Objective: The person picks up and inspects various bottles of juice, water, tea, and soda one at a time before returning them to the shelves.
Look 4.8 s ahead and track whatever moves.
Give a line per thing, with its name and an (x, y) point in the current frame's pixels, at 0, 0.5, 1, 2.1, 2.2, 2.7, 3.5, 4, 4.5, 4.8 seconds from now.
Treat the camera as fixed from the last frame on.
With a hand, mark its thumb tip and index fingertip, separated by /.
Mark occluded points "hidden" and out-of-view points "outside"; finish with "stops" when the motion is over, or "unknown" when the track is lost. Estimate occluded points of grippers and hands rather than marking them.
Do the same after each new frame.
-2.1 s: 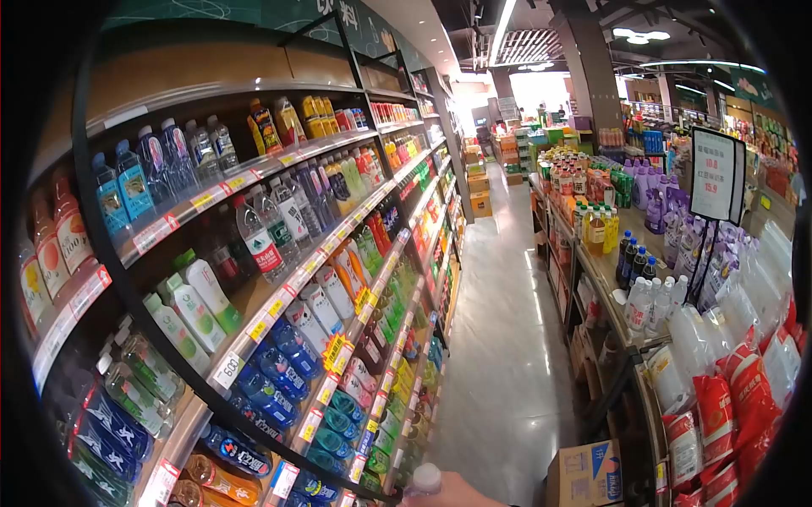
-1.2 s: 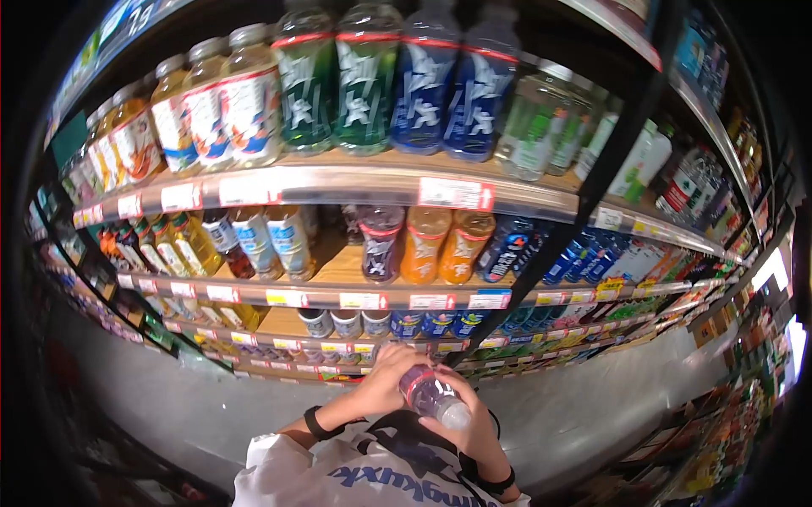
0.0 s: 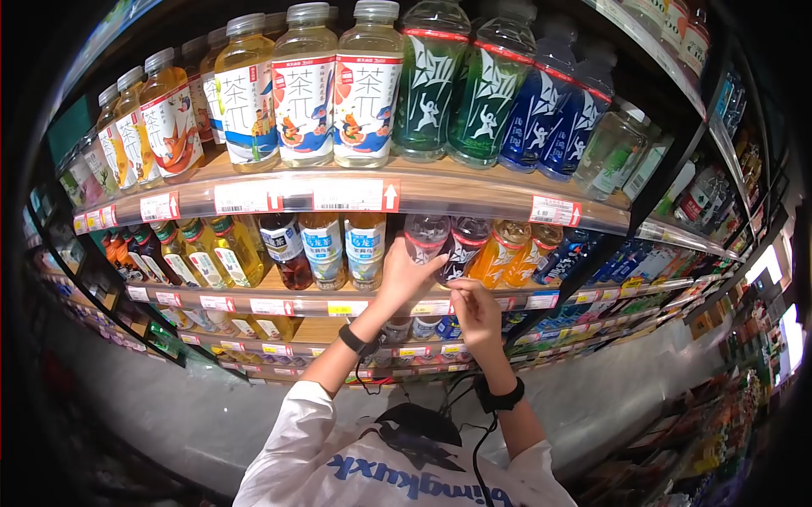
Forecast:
orange sports drink bottle: (499, 252) (499, 252) (499, 252) (500, 256) (506, 258) (513, 318) (560, 384) (562, 387) (572, 396) (570, 394)
left hand: (444, 259)/(417, 242) (415, 259)/(405, 243) (418, 266)/(405, 239) (419, 269)/(405, 240) (418, 269)/(403, 242) (481, 352)/(478, 317) (576, 411)/(569, 389) (577, 378)/(573, 388) (584, 392)/(580, 406) (588, 390)/(583, 399)
right hand: (455, 296)/(455, 283) (446, 280)/(477, 256) (443, 274)/(475, 258) (500, 240)/(535, 230) (505, 251)/(544, 233) (512, 362)/(530, 339) (598, 351)/(587, 337) (618, 355)/(604, 343) (622, 379)/(615, 355) (619, 383)/(616, 361)

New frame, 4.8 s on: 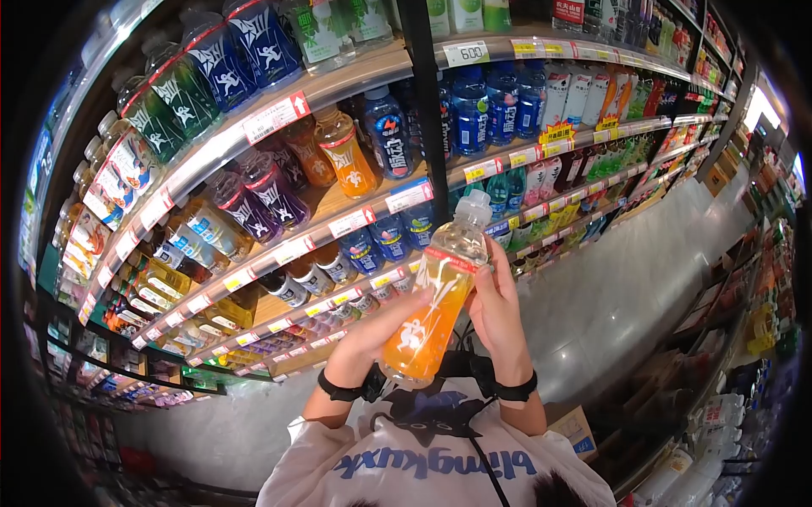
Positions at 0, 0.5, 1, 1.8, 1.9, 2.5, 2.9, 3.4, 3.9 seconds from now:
orange sports drink bottle: (434, 297) (439, 255) (441, 241) (437, 233) (441, 230) (432, 242) (425, 248) (444, 253) (433, 260)
left hand: (422, 287)/(445, 300) (441, 263)/(447, 255) (435, 254)/(433, 241) (441, 260)/(442, 237) (444, 259)/(447, 238) (444, 263)/(452, 249) (442, 262)/(442, 251) (460, 268)/(459, 246) (428, 281)/(447, 233)
right hand: (479, 265)/(476, 233) (464, 277)/(450, 261) (457, 307)/(439, 277) (443, 325)/(452, 274) (441, 326)/(459, 273) (441, 328)/(483, 280) (447, 321)/(490, 276) (469, 323)/(512, 292) (568, 305)/(548, 266)

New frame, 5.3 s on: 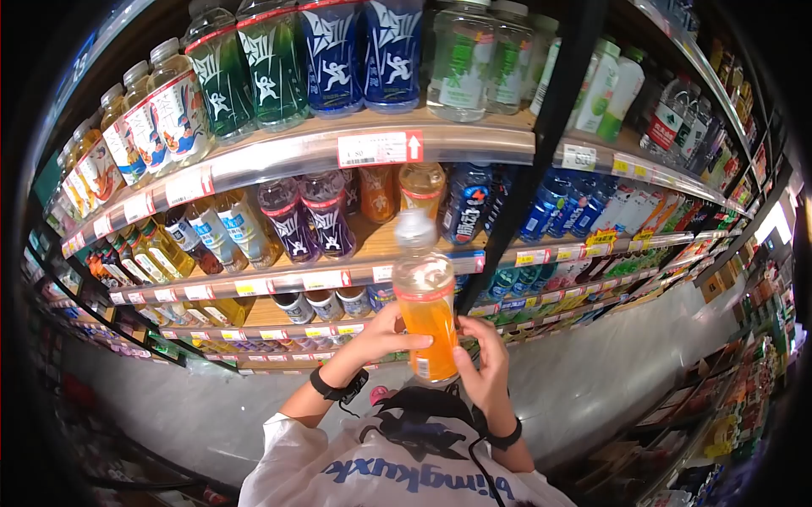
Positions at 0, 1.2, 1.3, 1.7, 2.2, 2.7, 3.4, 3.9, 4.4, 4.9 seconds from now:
orange sports drink bottle: (426, 308) (411, 241) (404, 238) (395, 243) (389, 241) (368, 235) (340, 222) (340, 222) hidden hidden
left hand: (425, 334)/(441, 310) (369, 272)/(372, 247) (365, 270)/(369, 249) (368, 266)/(370, 244) (376, 277)/(384, 253) (389, 265)/(389, 239) (556, 284)/(558, 281) (613, 304)/(617, 300) (605, 271)/(604, 264) (599, 261)/(590, 257)
right hand: (451, 352)/(465, 318) (376, 212)/(416, 189) (371, 204)/(405, 178) (361, 202)/(398, 176) (365, 217)/(382, 193) (380, 260)/(381, 229) (628, 403)/(636, 398) (636, 416)/(641, 415) (671, 338)/(675, 337) (665, 314)/(668, 312)

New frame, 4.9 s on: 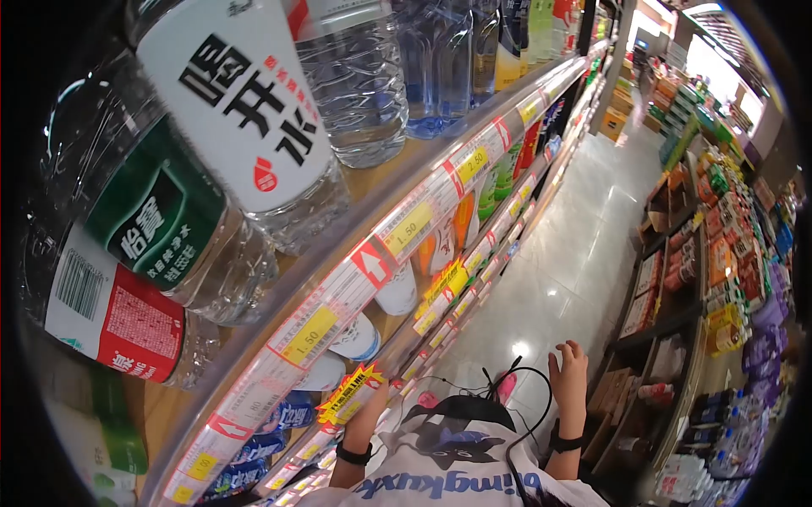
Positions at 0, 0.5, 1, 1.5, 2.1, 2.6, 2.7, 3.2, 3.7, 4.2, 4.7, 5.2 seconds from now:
dark red juice bottle with red cap: (421, 318) (421, 318) (421, 318) (421, 318) (421, 318) (421, 318) (421, 318) (421, 318) (435, 318) (445, 324) (470, 332) (462, 354)
left hand: (387, 374)/(376, 368) (422, 354)/(403, 351) (457, 318)/(434, 308) (445, 322)/(421, 307) (448, 316)/(423, 309) (449, 315)/(422, 308) (450, 314)/(424, 308) (465, 326)/(435, 309) (470, 339)/(443, 316) (457, 369)/(430, 342) (472, 388)/(441, 358) (460, 395)/(422, 361)
right hand: (553, 357)/(560, 348) (588, 294)/(590, 285) (597, 285)/(598, 277) (596, 288)/(596, 281) (593, 296)/(595, 287) (592, 304)/(593, 293) (593, 301)/(593, 291) (570, 280)/(567, 272) (467, 320)/(449, 299) (475, 331)/(466, 305) (536, 282)/(528, 272) (549, 349)/(533, 329)

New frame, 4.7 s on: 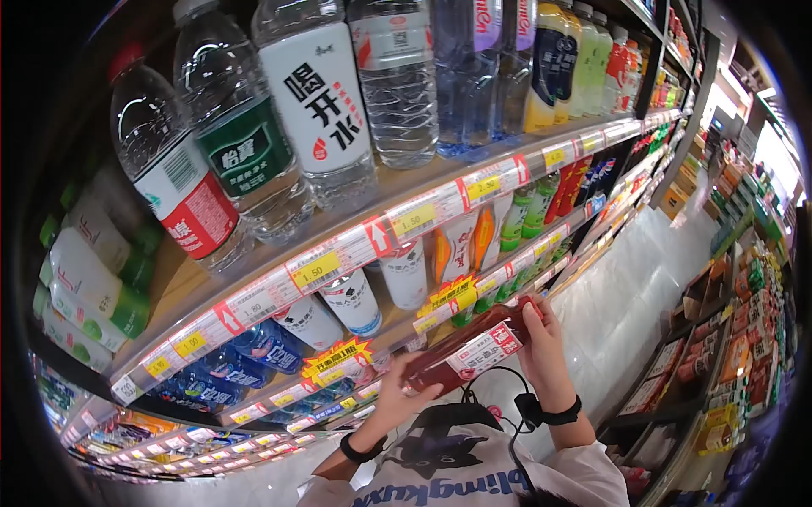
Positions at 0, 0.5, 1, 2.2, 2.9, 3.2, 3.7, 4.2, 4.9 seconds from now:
dark red juice bottle with red cap: (467, 351) (454, 370) (467, 383) (468, 380) (462, 379) (458, 360) (460, 329) (454, 325) (446, 323)
left hand: (443, 389)/(425, 354) (425, 383)/(403, 342) (485, 414)/(490, 368) (416, 393)/(410, 374) (425, 398)/(414, 375) (441, 375)/(430, 348) (394, 394)/(395, 383) (368, 413)/(359, 402) (390, 415)/(383, 399)
right hand: (525, 308)/(521, 298) (522, 377)/(516, 357) (486, 425)/(484, 381) (527, 378)/(539, 339) (492, 388)/(511, 348) (489, 376)/(482, 363) (483, 340)/(465, 328) (470, 333)/(450, 325) (462, 338)/(457, 325)

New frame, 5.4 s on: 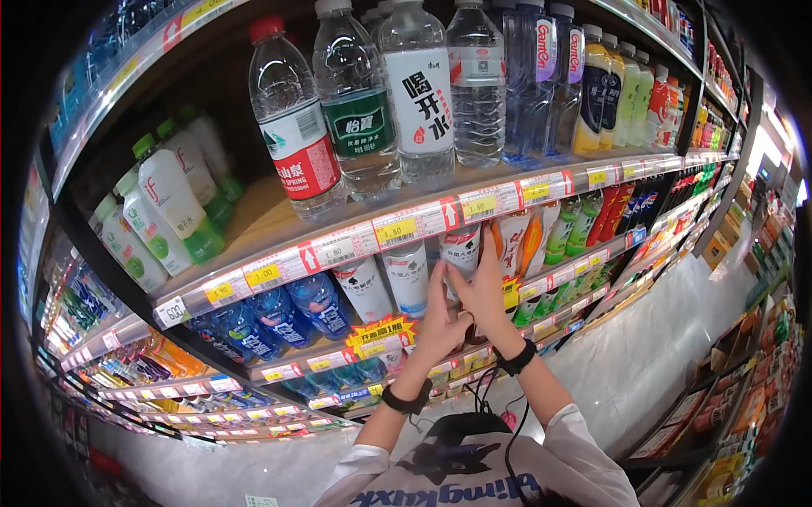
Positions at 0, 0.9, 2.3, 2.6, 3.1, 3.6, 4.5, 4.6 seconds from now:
white-labeled electrolyte water bottle with black cap: (462, 257) (489, 359) (614, 328) (637, 331) (655, 334) (647, 316) (672, 367) (671, 368)
left hand: (469, 314)/(443, 263) (488, 385)/(472, 325) (614, 370)/(608, 329) (633, 375)/(623, 335) (651, 374)/(641, 338) (661, 350)/(643, 309) (654, 367)/(670, 325) (653, 367)/(669, 327)
right hand: (452, 266)/(490, 229) (444, 390)/(509, 321) (637, 333)/(645, 287) (667, 331)/(665, 286) (686, 345)/(682, 292) (669, 359)/(670, 305) (680, 364)/(707, 335) (681, 367)/(705, 342)

